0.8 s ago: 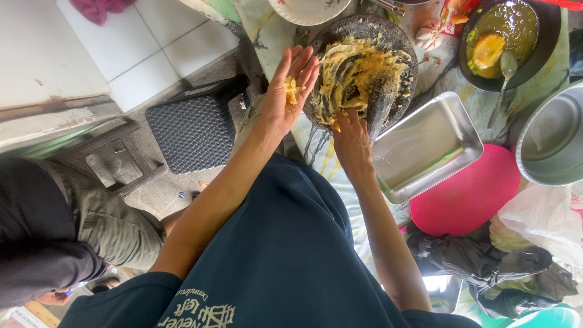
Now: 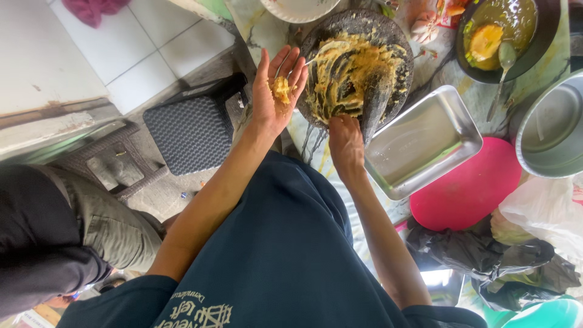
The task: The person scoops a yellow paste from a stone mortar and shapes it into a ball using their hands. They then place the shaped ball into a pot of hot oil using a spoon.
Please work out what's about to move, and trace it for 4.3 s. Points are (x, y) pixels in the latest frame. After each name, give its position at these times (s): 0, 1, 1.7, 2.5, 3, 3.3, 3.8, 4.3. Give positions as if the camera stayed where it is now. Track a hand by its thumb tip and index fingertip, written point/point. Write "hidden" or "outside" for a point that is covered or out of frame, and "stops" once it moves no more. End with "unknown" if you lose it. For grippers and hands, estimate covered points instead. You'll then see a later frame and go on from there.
lump of yellow paste: (281, 89) (296, 91) (306, 86) (299, 88) (306, 103) (316, 97) (312, 99) (310, 104)
left hand: (262, 53)/(287, 50) (269, 53)/(304, 43) (287, 46)/(312, 38) (264, 35)/(314, 11) (276, 47)/(325, 38) (283, 46)/(332, 32) (286, 42)/(330, 24) (283, 44)/(347, 20)
right hand: (336, 124)/(333, 119) (340, 100)/(340, 83) (334, 129)/(367, 90) (314, 136)/(329, 93) (311, 113)/(311, 89) (319, 103)/(321, 67) (296, 144)/(314, 93) (304, 134)/(319, 90)

